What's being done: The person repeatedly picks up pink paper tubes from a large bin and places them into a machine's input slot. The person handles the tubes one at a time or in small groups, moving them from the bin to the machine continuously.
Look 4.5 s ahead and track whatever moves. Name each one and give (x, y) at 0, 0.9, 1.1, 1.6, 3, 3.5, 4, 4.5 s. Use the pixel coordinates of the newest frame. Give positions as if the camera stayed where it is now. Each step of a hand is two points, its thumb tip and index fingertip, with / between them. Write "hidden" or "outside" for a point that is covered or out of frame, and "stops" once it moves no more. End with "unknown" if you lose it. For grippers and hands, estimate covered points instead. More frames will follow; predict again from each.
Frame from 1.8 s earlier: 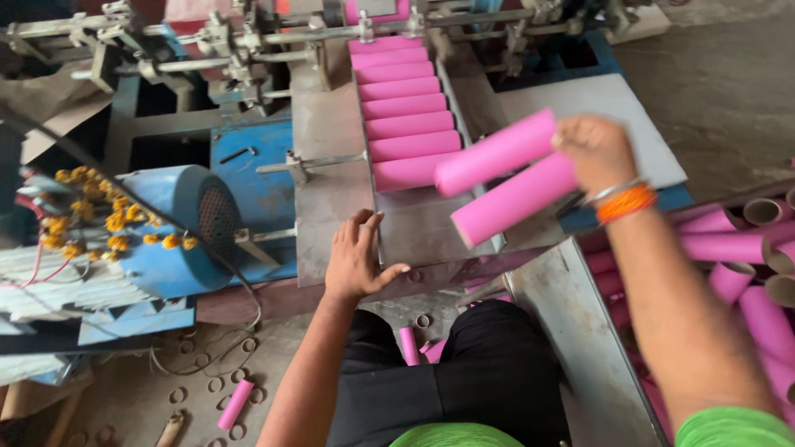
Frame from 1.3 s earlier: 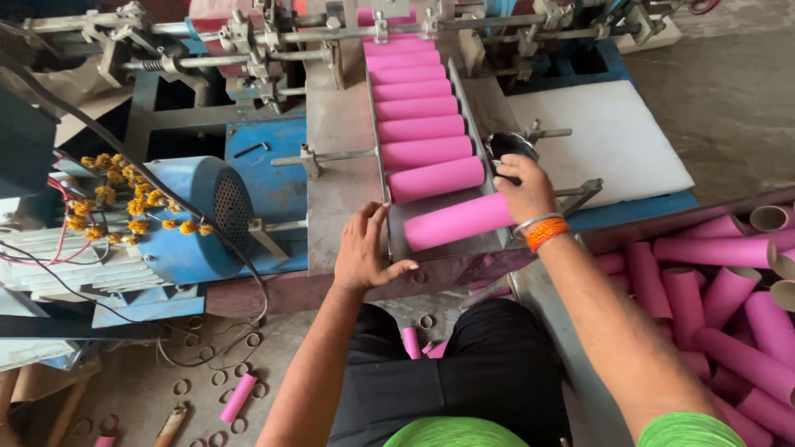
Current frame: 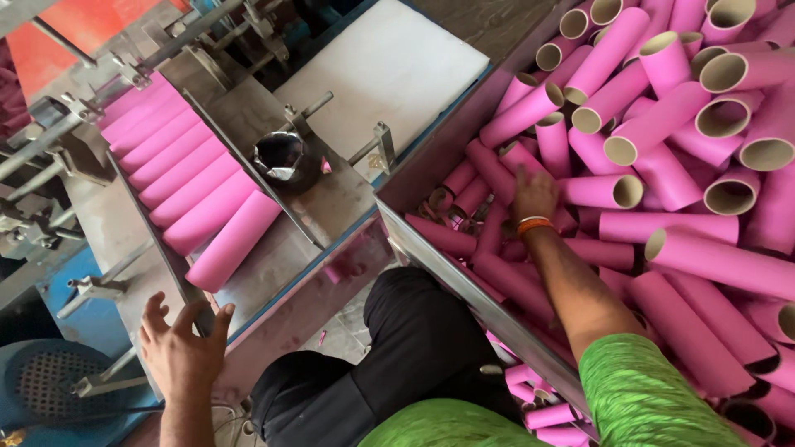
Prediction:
pair of pink paper tubes: (221, 227) (221, 227) (201, 230) (161, 190) stops
pair of pink paper tubes: (522, 168) (551, 142) (420, 173) (246, 252) (213, 232) (193, 225) (178, 185) (178, 185)
pair of pink paper tubes: hidden hidden hidden hidden (527, 147) (525, 109) (260, 236) (233, 232)
left hand: (229, 311)/(202, 302) (225, 281)/(164, 271) (200, 286)/(148, 277) (254, 301)/(206, 261) (217, 286)/(180, 261) (215, 268)/(177, 258) (259, 292)/(210, 246) (255, 274)/(208, 238)
right hand: (509, 209)/(521, 166) (561, 151)/(561, 139) (459, 154)/(460, 120) (309, 204)/(287, 194) (549, 144)/(548, 109) (535, 100)/(542, 72) (264, 225)/(266, 203) (580, 237)/(605, 185)

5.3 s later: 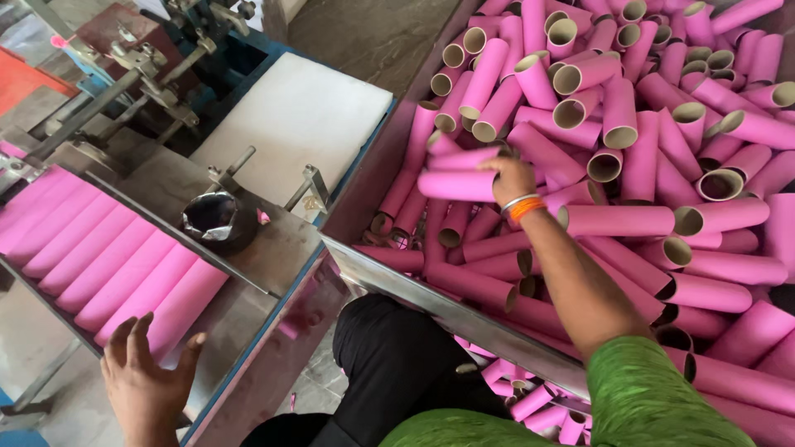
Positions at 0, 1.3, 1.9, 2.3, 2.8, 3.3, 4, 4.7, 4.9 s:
pair of pink paper tubes: (166, 299) (93, 279) stops
pair of pink paper tubes: (462, 174) (194, 316) (175, 323) (167, 309) (156, 318) (105, 295) stops
pair of pink paper tubes: hidden hidden (523, 186) (540, 170) (277, 265) (181, 336) (187, 327) (161, 342) (139, 334)
single pink paper tube: hidden hidden hidden hidden hidden hidden (513, 190) (145, 223) (157, 216)
left hand: (200, 335)/(147, 323) (222, 344)/(159, 307) (213, 346)/(157, 326) (218, 335)/(162, 312) (201, 370)/(124, 339) (229, 381)/(178, 333) (217, 368)/(165, 330) (208, 364)/(136, 340) (208, 363)/(135, 339)
right hand: (495, 172)/(478, 166) (488, 199)/(492, 175) (494, 200)/(498, 194) (537, 160)/(537, 153) (316, 238)/(309, 231) (302, 255)/(290, 252) (521, 175)/(526, 161) (133, 204)/(116, 200) (155, 204)/(141, 198)

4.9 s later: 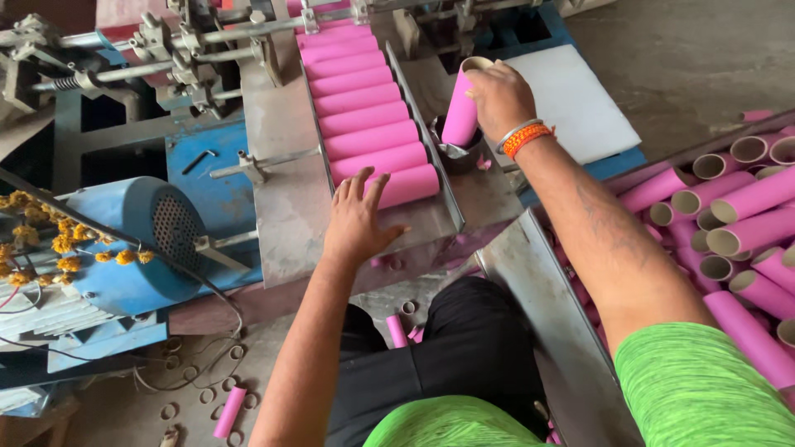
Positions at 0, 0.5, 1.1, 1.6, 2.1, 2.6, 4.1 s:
pair of pink paper tubes: (384, 174) (381, 167) (392, 120) stops
single pink paper tube: (465, 104) (423, 189) (408, 212) (414, 187) (419, 173) (395, 175) (374, 130)
pair of pink paper tubes: hidden hidden hidden (614, 353) (629, 355) (623, 324) (373, 183)
left hand: (403, 231)/(385, 176) (410, 225)/(392, 178) (415, 204)/(375, 180) (409, 193)/(380, 146) (416, 199)/(391, 155) (394, 206)/(371, 163) (392, 203)/(369, 151)
right hand: (468, 95)/(465, 84) (454, 177)/(456, 165) (628, 269)/(635, 258) (651, 362)/(649, 345) (679, 386)/(698, 343) (686, 337)/(668, 324) (596, 364)/(587, 310)

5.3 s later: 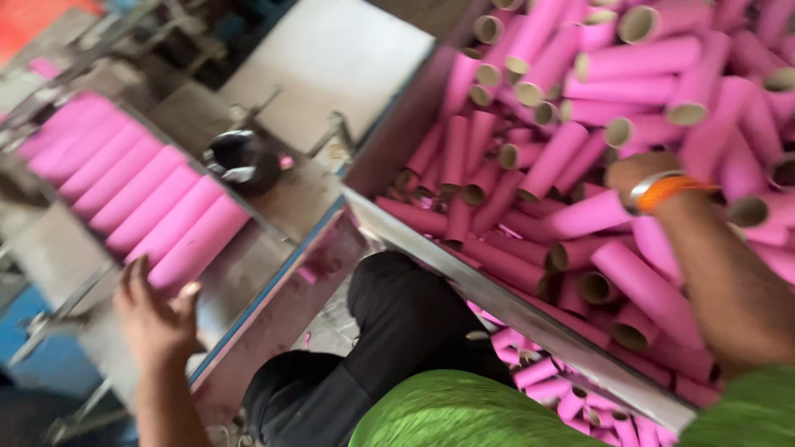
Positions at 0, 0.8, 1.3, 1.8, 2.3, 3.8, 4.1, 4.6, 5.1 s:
pair of pink paper tubes: (189, 236) (163, 199) (163, 199) (163, 199) (163, 199) (163, 199) hidden hidden hidden
pair of pink paper tubes: (609, 221) (229, 253) (216, 241) (220, 236) (209, 223) (158, 197) stops
pair of pink paper tubes: hidden hidden hidden (543, 167) (533, 166) (263, 237) (222, 255) (219, 246) (206, 224)
left hand: (198, 285)/(141, 257) (237, 309)/(174, 258) (237, 283)/(174, 239) (245, 273)/(192, 248) (245, 264)/(195, 248) (266, 294)/(204, 252) (243, 286)/(176, 249) (243, 267)/(188, 235) (244, 257)/(184, 226)
right hand: (629, 189)/(625, 189) (252, 218)/(237, 214) (532, 205)/(533, 191) (554, 154)/(576, 119) (521, 151)/(516, 154) (344, 183)/(343, 172) (513, 225)/(508, 217) (537, 78)/(527, 57) (543, 83)/(549, 51)

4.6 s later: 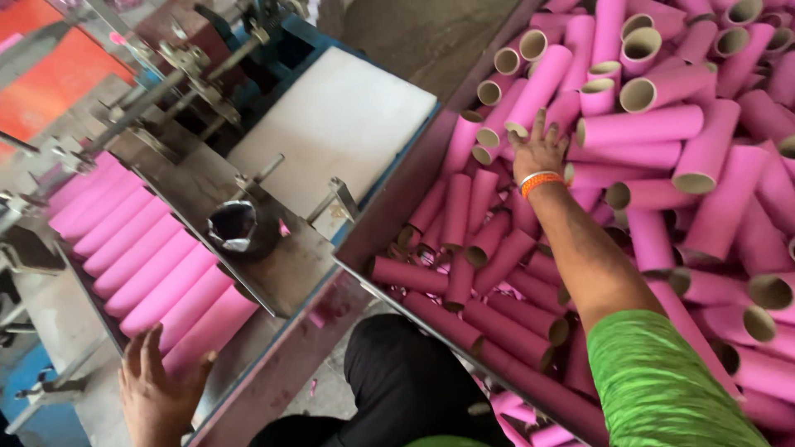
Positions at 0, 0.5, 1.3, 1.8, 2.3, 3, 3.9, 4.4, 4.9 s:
pair of pink paper tubes: (201, 319) (188, 299) (195, 300) (138, 284) stops
pair of pink paper tubes: (547, 106) (549, 99) (313, 280) (240, 324) (206, 329) (215, 315) (185, 320) (164, 323) (123, 302)
pair of pink paper tubes: hidden hidden hidden hidden hidden (557, 129) (527, 211) (349, 233) (240, 314)
left hand: (213, 355)/(156, 326) (213, 346)/(152, 319) (187, 374)/(126, 348) (241, 385)/(163, 341) (213, 383)/(167, 351) (226, 340)/(189, 332) unknown
right hand: (522, 146)/(511, 126) (530, 151)/(534, 119) (336, 267)/(320, 259) (256, 301)/(236, 292) (515, 255)/(512, 242) (562, 153)/(563, 133) (513, 222)/(511, 220) (346, 222)/(343, 203) (232, 294)/(235, 287)

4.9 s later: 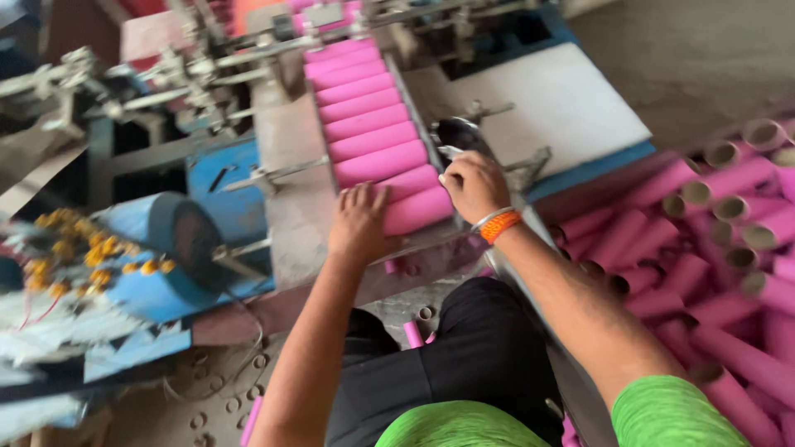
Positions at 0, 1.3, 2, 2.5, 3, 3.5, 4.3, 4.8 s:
pair of pink paper tubes: (410, 200) (374, 167) (387, 172) (381, 138) (381, 138) (381, 138) (381, 138) hidden
pair of pink paper tubes: hidden (661, 248) (500, 176) (456, 197) (414, 192) (418, 182) (423, 167) hidden
pair of pink paper tubes: hidden hidden hidden hidden hidden (682, 345) (641, 317) (725, 358)
left hand: (406, 243)/(385, 180) (399, 214)/(378, 164) (395, 211)/(367, 169) (412, 223)/(382, 165) (411, 236)/(401, 176) (417, 201)/(395, 154) (414, 201)/(394, 163) unknown
right hand: (449, 175)/(455, 171) (678, 251)/(674, 249) (549, 171)/(549, 159) (493, 181)/(488, 173) (553, 191)/(548, 180) (729, 354)/(738, 343) (674, 306)/(677, 295) (770, 357)/(778, 337)

